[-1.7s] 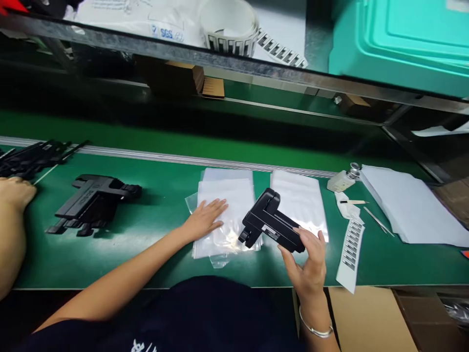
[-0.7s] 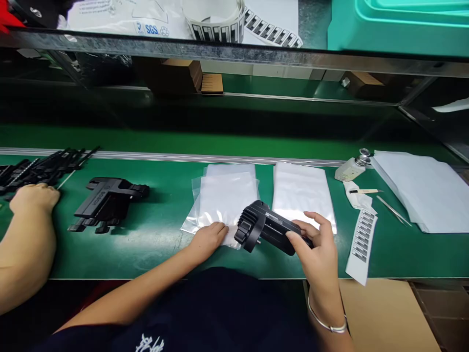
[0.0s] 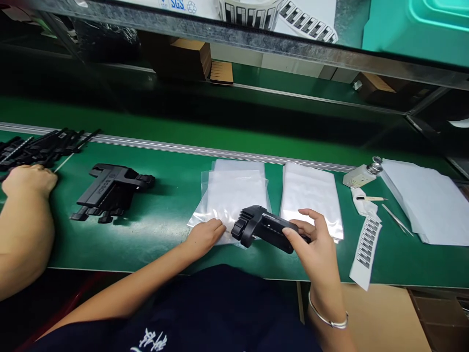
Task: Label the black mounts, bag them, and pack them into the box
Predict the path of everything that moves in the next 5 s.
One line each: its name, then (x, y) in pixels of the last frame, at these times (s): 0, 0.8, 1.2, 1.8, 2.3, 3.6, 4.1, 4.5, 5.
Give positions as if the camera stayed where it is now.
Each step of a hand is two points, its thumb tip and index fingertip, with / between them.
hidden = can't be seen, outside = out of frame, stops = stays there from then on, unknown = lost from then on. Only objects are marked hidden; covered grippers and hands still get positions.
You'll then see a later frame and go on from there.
black plastic mount: (265, 228) (259, 228) (256, 228) (258, 229) (260, 241) (303, 264) (254, 235) (249, 240) (265, 215)
clear plastic bag: (233, 205) (236, 205) (234, 198) (234, 198) (234, 198) (236, 206) (235, 198) (236, 199) (243, 208)
left hand: (218, 231)/(221, 237) (238, 219)/(239, 224) (244, 218)/(252, 200) (238, 207)/(249, 202) (240, 220)/(251, 221) (233, 224)/(234, 228) (230, 217)/(232, 221) (228, 219)/(230, 223) (247, 231)/(248, 235)

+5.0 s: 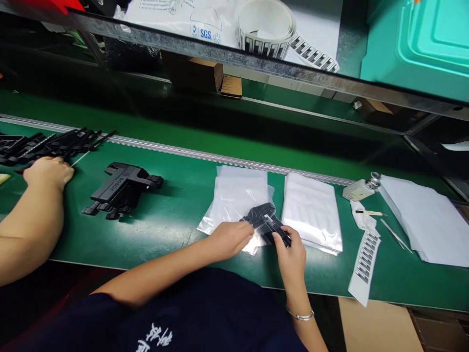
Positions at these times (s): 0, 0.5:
black plastic mount: (267, 222) (249, 228)
clear plastic bag: (245, 213) (259, 238)
left hand: (249, 236)/(250, 240) (293, 302)/(287, 305)
right hand: (276, 233)/(281, 229) (259, 235)/(256, 220)

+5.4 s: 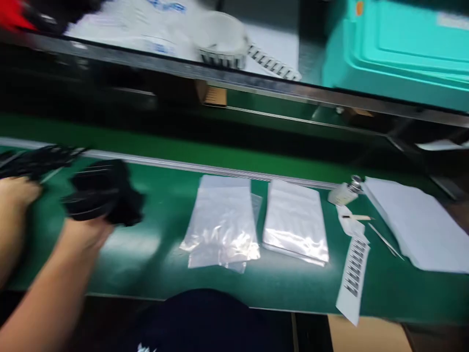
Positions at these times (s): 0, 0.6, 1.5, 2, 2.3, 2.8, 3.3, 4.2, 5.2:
black plastic mount: hidden hidden hidden (253, 234) (225, 241) (221, 237) (226, 236) (207, 246) (219, 233)

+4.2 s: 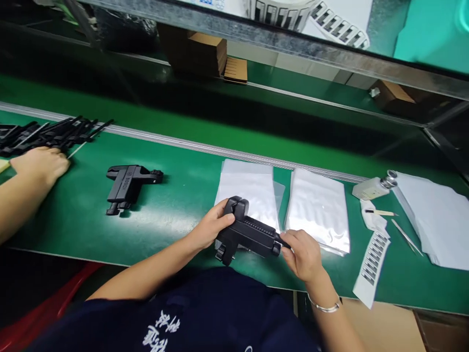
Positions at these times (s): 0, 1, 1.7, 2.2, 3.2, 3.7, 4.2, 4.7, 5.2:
black plastic mount: (246, 233) (253, 221) (262, 221) (245, 198) (271, 237) (267, 235) (252, 227) (243, 230) (237, 219)
white strip of labels: (372, 264) (372, 264) (372, 264) (372, 264) (372, 264) (372, 264) (372, 264) (372, 264) (375, 281)
left hand: (235, 215)/(241, 204) (242, 204)/(244, 201) (243, 210)/(248, 200) (218, 180)/(228, 186) (265, 215)/(271, 203) (243, 236)/(254, 207) (235, 199)/(251, 208) (245, 199)/(255, 205) (247, 200)/(242, 190)
right hand: (284, 246)/(279, 236) (290, 234)/(285, 219) (290, 223)/(287, 218) (244, 257)/(240, 240) unknown

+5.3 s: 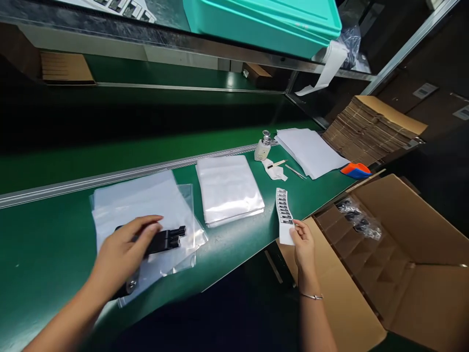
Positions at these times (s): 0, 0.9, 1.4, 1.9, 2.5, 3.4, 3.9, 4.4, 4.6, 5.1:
black plastic mount: (150, 245) (137, 246) (137, 246) (137, 246) (137, 246) (137, 246) (155, 250) (149, 255) stops
white strip of labels: (284, 214) (244, 231) (277, 197) (275, 209) (272, 227) (280, 198) stops
small black-and-white label: hidden (275, 216) (292, 177) (296, 187) (302, 202) (290, 182) (166, 247) (161, 252) stops
left hand: (164, 224)/(165, 219) (244, 244)/(249, 231) (177, 237)/(184, 225) (202, 254)/(213, 248) (259, 249)/(265, 253) (195, 236)/(208, 224) (142, 250)/(149, 230) (141, 251)/(148, 231) (141, 251)/(148, 231) (142, 275)/(159, 260)
right hand: (291, 228)/(293, 223) (266, 237)/(268, 225) (282, 195)/(295, 183) unknown

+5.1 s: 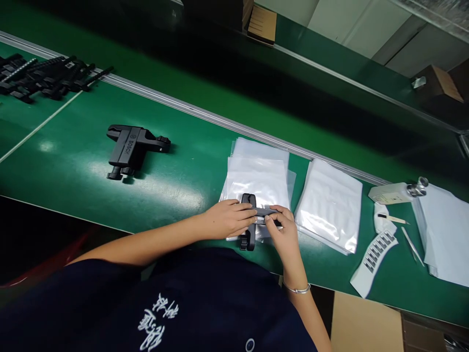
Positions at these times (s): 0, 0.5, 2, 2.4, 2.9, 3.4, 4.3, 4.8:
black plastic mount: (258, 217) (263, 219) (328, 246) (330, 246) (344, 265) (326, 263) (297, 259) (310, 273)
small black-and-white label: (261, 220) (264, 220) hidden hidden hidden hidden (291, 247) (304, 259)
left hand: (247, 228)/(257, 225) (251, 227)/(254, 220) (253, 244)/(264, 241) (231, 224)/(245, 225) (252, 220)/(249, 226) (256, 224)/(253, 231) (263, 221)/(261, 227) (263, 225)/(261, 230)
right hand: (267, 216)/(266, 223) (274, 227)/(274, 208) (330, 248)/(341, 235) (340, 246)/(342, 230) (336, 247)/(319, 220) unknown

